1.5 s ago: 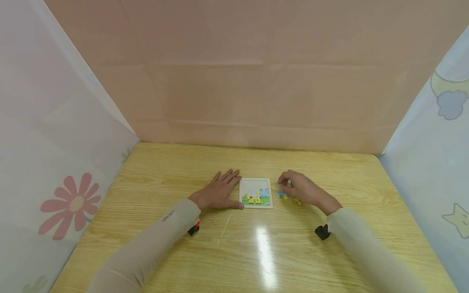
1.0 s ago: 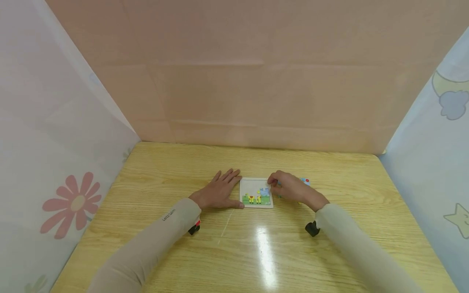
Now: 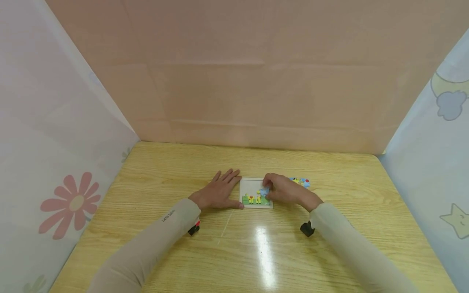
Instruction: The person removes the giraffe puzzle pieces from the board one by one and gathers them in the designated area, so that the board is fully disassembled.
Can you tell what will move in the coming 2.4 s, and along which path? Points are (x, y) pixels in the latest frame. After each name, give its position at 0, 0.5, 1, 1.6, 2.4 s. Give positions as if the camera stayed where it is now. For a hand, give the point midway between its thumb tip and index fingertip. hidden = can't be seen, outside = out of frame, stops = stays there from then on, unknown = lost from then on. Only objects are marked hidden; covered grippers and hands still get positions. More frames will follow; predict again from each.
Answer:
light blue puzzle piece: (264, 192) (263, 192) (272, 189) (297, 188) (311, 195)
right hand: (269, 195) (270, 196) (280, 190) (302, 191) (321, 197)

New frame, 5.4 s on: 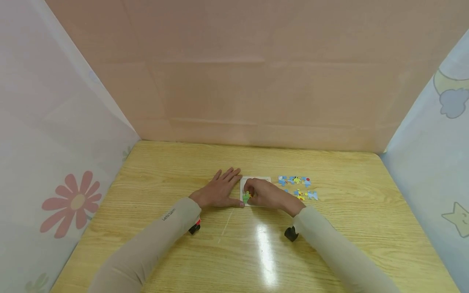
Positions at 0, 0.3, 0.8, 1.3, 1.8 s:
green puzzle piece with yellow and red edge: (247, 197) (247, 196) (260, 197) (279, 202) (285, 207)
right hand: (250, 200) (250, 197) (265, 195) (284, 200) (291, 206)

